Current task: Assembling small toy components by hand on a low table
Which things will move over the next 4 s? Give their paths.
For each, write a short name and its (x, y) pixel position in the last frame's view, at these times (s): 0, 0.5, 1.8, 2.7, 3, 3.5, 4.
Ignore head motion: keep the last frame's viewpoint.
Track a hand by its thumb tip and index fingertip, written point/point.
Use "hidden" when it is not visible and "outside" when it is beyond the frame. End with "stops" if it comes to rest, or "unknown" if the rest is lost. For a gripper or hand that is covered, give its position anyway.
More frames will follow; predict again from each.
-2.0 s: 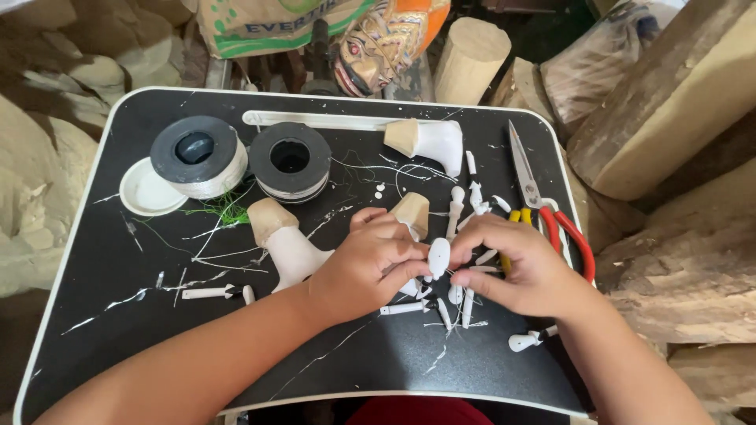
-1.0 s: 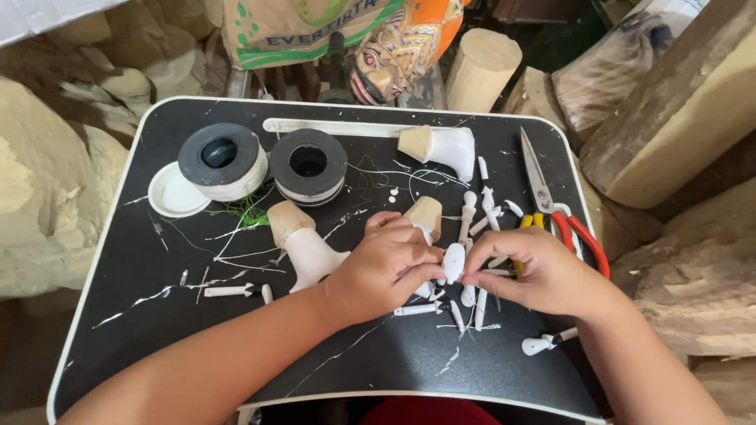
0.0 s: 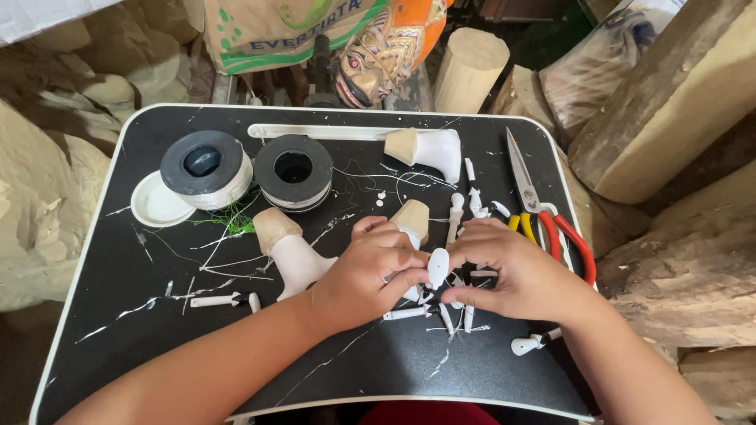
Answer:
right hand: (441, 298)/(438, 278) (449, 289)/(446, 286) (466, 286)/(457, 290) (450, 286)/(438, 282) (451, 283)/(439, 277) (455, 280)/(444, 264) (458, 278)/(449, 277)

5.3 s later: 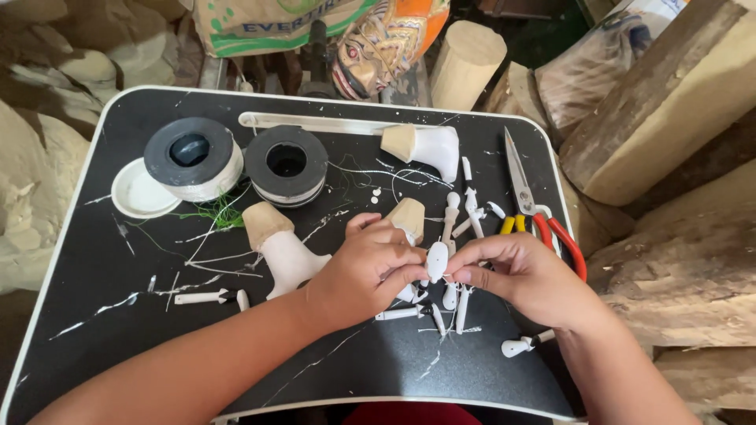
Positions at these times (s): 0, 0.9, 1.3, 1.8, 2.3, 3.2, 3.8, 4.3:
white jointed puppet arm with string: (436, 262) (434, 259) (434, 261) (434, 263) (431, 259) (422, 247) stops
left hand: (431, 274)/(424, 267) (428, 270)/(423, 262) (429, 273)/(422, 265) (430, 273)/(426, 265) (425, 268)/(424, 265) (420, 260)/(418, 267) (424, 261)/(398, 278) (427, 262)/(415, 266)
right hand: (453, 279)/(442, 273) (465, 242)/(454, 250) (461, 233)/(450, 232) (461, 238)/(452, 241) (457, 264)/(433, 228) (439, 269)/(426, 235) stops

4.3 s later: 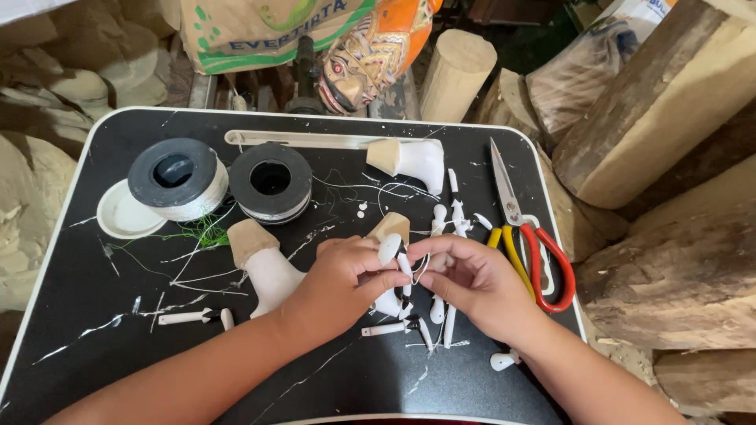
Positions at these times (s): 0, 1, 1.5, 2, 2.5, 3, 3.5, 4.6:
left hand: (408, 278)/(397, 282) (407, 273)/(403, 276) (408, 277)/(402, 281) (407, 277)/(401, 277) (408, 279)/(402, 285) (409, 281)/(406, 286) (411, 280)/(404, 289) (404, 265)/(410, 271)
right hand: (421, 282)/(410, 250) (424, 281)/(427, 249) (418, 279)/(424, 263) (426, 280)/(421, 252) (420, 285)/(412, 256) (420, 280)/(411, 257) (420, 283)/(412, 256) (412, 272)/(408, 238)

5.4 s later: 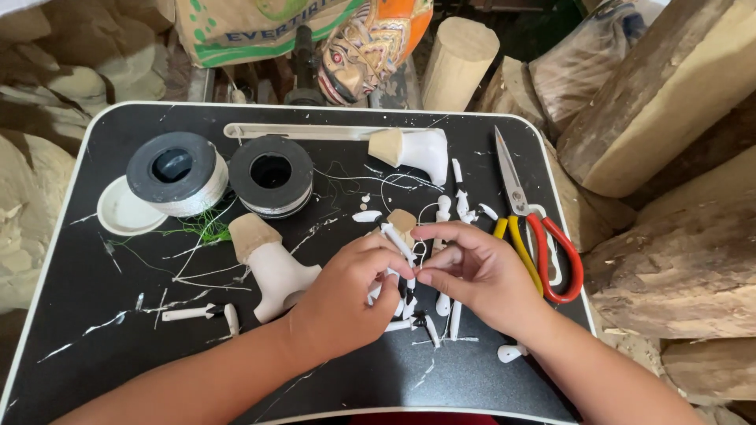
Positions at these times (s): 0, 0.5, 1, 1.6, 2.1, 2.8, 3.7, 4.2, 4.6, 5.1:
left hand: (391, 276)/(410, 279) (429, 312)/(409, 286) (416, 288)/(410, 284) (405, 274)/(393, 282) (408, 273)/(397, 275) (414, 277)/(400, 272) (406, 268)/(401, 268) (412, 279)/(402, 269) (413, 282)/(403, 272) (403, 274)/(394, 287)
right hand: (421, 278)/(414, 233) (415, 283)/(411, 240) (412, 281)/(414, 237) (431, 252)/(419, 238) (423, 255)/(413, 243) (439, 251)/(415, 237) (416, 250)/(420, 226) (410, 252)/(414, 218) stops

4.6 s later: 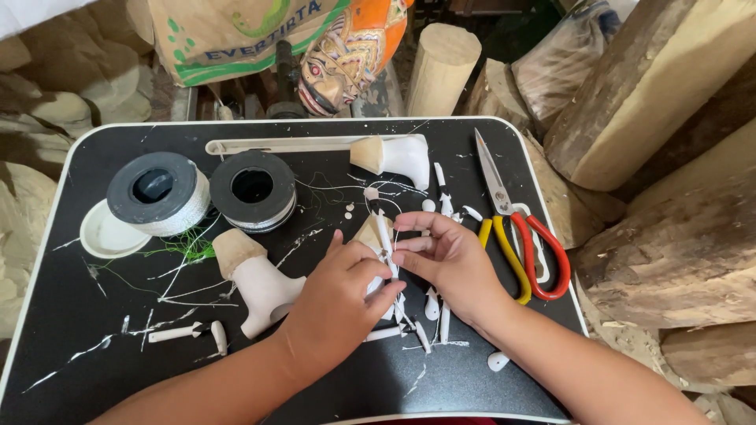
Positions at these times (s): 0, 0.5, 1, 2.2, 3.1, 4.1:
white jointed puppet arm with string: (387, 248) (388, 249) (389, 249) (394, 253) (389, 259) (379, 262)
left hand: (400, 287)/(390, 278) (390, 280)/(381, 293) (389, 286)/(380, 298) (377, 269)/(352, 287) (385, 266)/(390, 261) (379, 265)/(368, 272)
right hand: (396, 258)/(396, 224) (396, 257)/(397, 224) (399, 241)/(400, 212) (395, 266)/(392, 236) (407, 265)/(401, 239) (402, 273)/(393, 238)

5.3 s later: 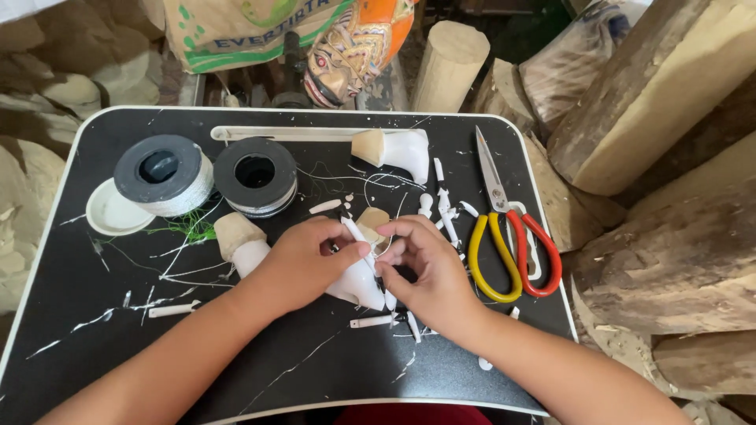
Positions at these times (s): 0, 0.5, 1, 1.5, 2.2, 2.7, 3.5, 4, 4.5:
white jointed puppet arm with string: (366, 250) (370, 250) (373, 252) (374, 250) (386, 244) (389, 244) (390, 251) stops
left hand: (363, 248)/(358, 245) (363, 253)/(332, 205) (348, 240)/(350, 230) (357, 257)/(359, 262) (374, 253)/(379, 252) (379, 250)/(386, 246) (385, 255)/(389, 247) stops
right hand: (381, 268)/(381, 233) (382, 269)/(377, 233) (382, 268)/(378, 233) (394, 266)/(390, 233) (394, 260)/(389, 244) (393, 256)/(385, 235) (404, 248)/(389, 235) (408, 258)/(395, 255) (401, 257)/(390, 257)

